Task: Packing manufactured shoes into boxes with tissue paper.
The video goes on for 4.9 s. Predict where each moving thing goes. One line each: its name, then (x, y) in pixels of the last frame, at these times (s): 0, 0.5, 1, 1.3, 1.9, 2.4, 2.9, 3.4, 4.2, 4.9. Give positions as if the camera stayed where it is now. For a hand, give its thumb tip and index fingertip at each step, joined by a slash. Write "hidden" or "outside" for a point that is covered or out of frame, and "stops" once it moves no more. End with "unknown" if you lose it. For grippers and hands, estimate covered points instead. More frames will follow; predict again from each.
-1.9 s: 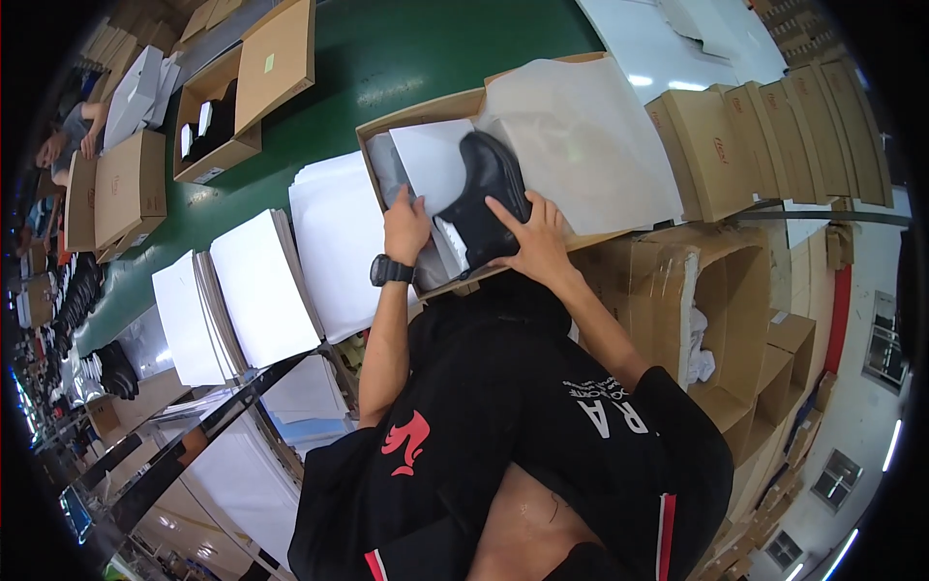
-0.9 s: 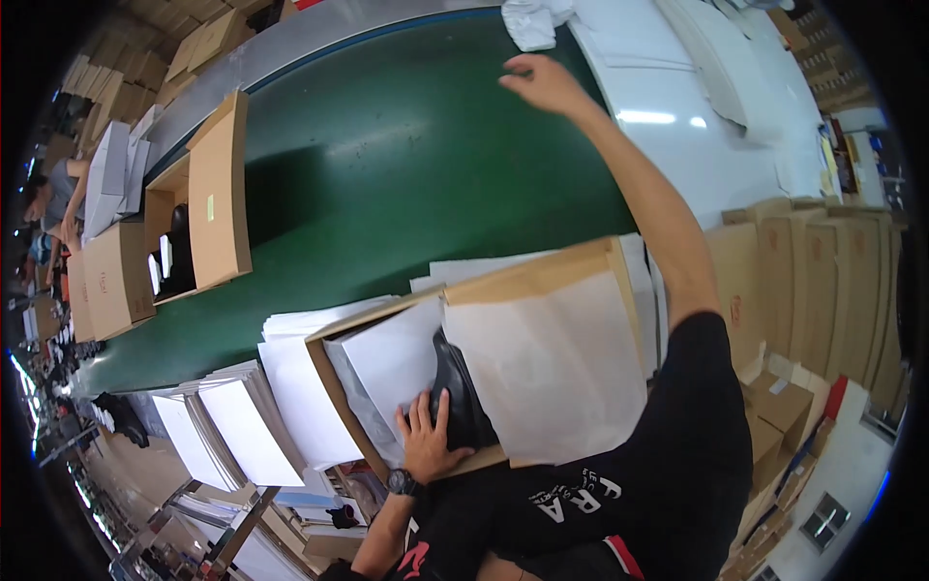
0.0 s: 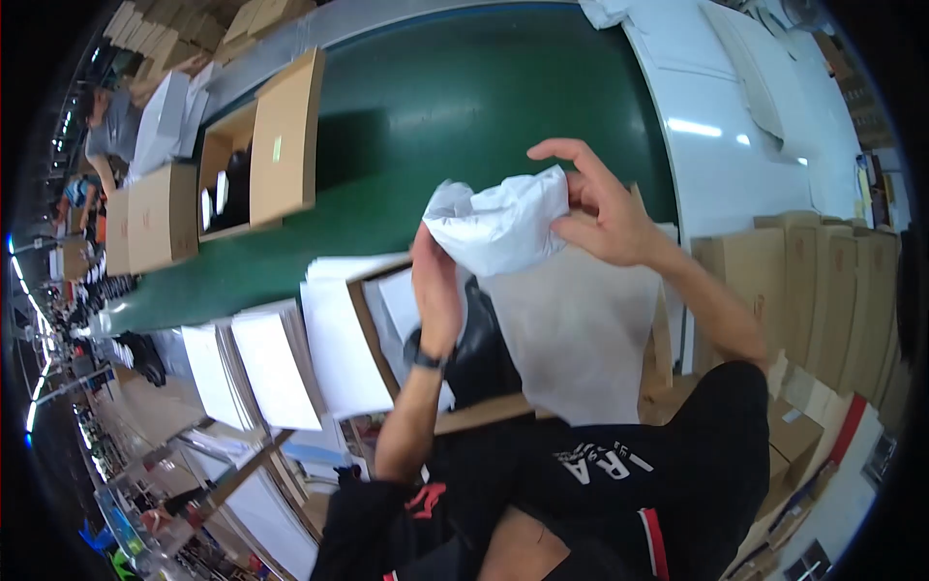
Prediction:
brown cardboard shoebox: (486, 341) (486, 341) (486, 341) (486, 341) (486, 341) (486, 341) (486, 341) (486, 341) (434, 325) (629, 347)
crumpled white paper wad: (496, 222) (462, 394) (451, 261) (452, 257) (417, 356) hidden hidden hidden hidden hidden
white tissue paper sheet: (573, 334) (573, 334) (573, 334) (573, 334) (488, 402) (433, 343) (452, 327) (447, 335) hidden hidden
left hand: (425, 250)/(444, 222) (442, 336)/(484, 347) (416, 354)/(383, 338) (429, 356)/(389, 334) (413, 353)/(384, 330) (360, 402)/(349, 384) (456, 358)/(409, 349) (408, 385)/(406, 369) (393, 332)/(395, 311) (495, 336)/(525, 288)
right hand: (561, 217)/(534, 152) (491, 383)/(518, 332) (477, 253)/(462, 242) (481, 256)/(471, 242) (507, 432)/(540, 386) (377, 355)/(368, 327) (399, 324)/(390, 299) (498, 293)/(504, 257) (473, 368)/(484, 333) (651, 456)/(669, 403)

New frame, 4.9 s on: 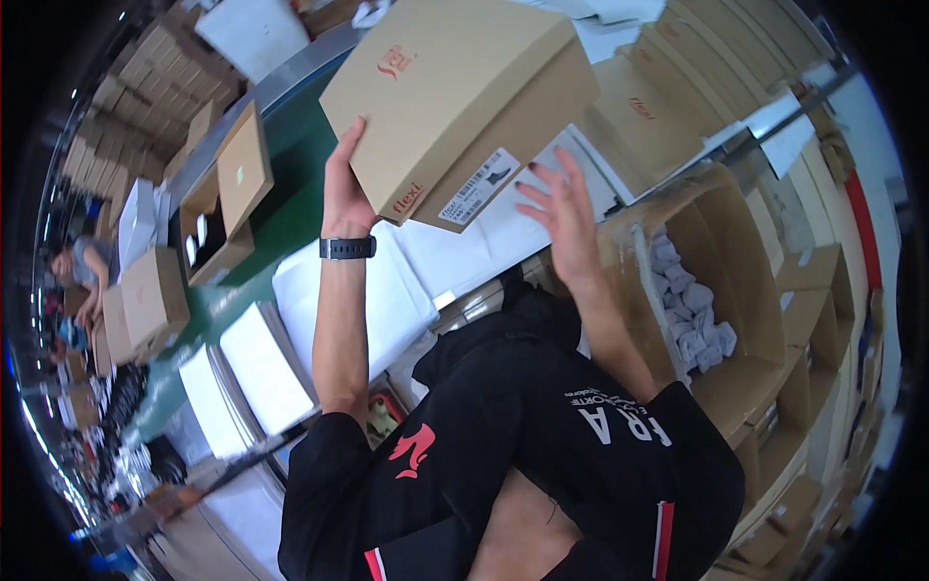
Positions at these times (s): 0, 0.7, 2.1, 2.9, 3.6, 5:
brown cardboard shoebox: (221, 203) (221, 203) (221, 203) (227, 210) (408, 155) (448, 187)
black ankle boot: (212, 229) (212, 229) (212, 229) (212, 229) (363, 182) (576, 58)
black ankle boot: (197, 253) (197, 253) (197, 253) (197, 253) (326, 206) (496, 62)
left hand: (357, 125)/(378, 117) outside (422, 168)/(412, 139) (377, 325)/(393, 329) (301, 239)/(309, 235) (479, 289)/(470, 272)

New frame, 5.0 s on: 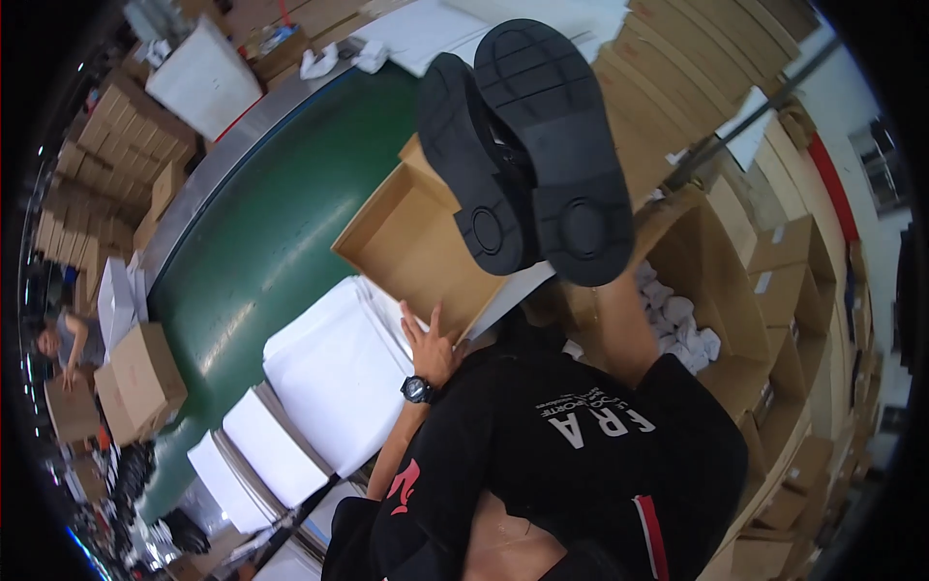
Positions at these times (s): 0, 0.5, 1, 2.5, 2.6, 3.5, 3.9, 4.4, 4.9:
brown cardboard shoebox: (421, 244) (363, 250) (293, 287) (355, 371) (352, 375) (342, 305) stops
black ankle boot: (559, 153) (653, 200) (510, 237) hidden hidden hidden hidden hidden hidden
black ankle boot: (472, 167) (537, 192) (508, 275) hidden hidden hidden hidden hidden hidden
white tissue paper sheet: hidden hidden hidden outside outside (378, 353) (409, 302) (391, 304) (404, 299)
left hand: (467, 345)/(456, 330) (335, 317)/(325, 287) (340, 362)/(328, 352) outside outside (307, 331)/(276, 327) (317, 258)/(297, 253) (320, 259)/(314, 260) (402, 347)/(377, 281)
right hand: (585, 202)/(557, 177) (651, 285)/(641, 250) (546, 227)/(549, 203) (398, 363)/(377, 348) (389, 366)/(370, 352) (518, 132)/(515, 127) (577, 117)/(578, 111) (563, 138)/(570, 112) (443, 326)/(394, 279)

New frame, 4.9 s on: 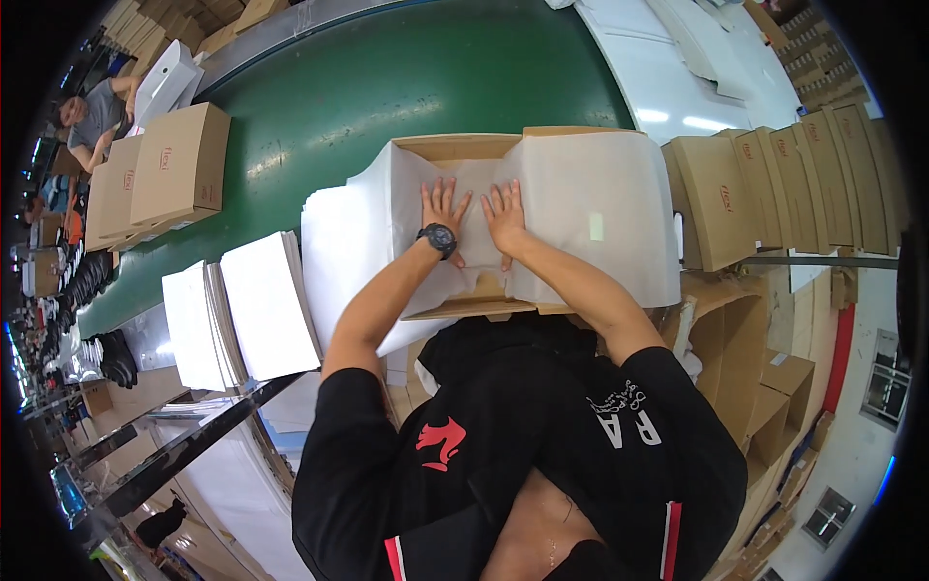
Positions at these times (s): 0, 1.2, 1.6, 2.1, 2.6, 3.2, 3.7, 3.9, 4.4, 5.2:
black ankle boot: hidden hidden (655, 240) (675, 196) (735, 196) (436, 203) (405, 215) (403, 215) (392, 234) (392, 236)
white tissue paper sheet: (508, 225) (518, 209) stops
left hand: (458, 267)/(469, 191) (476, 329)/(474, 317) (451, 331)/(449, 316) (450, 331)/(447, 315) (616, 208)/(643, 147) (370, 203)/(345, 194) (390, 237)/(382, 232) (415, 259)/(373, 231) (410, 283)/(372, 252) (390, 273)/(334, 246)
right hand: (510, 268)/(486, 199) (665, 213)/(659, 200) (647, 247)/(640, 209) (684, 225)/(689, 213) (804, 231)/(800, 206) (436, 210)/(431, 206) (402, 214)/(411, 245) (410, 238)/(434, 260) (554, 34)/(560, 35) outside

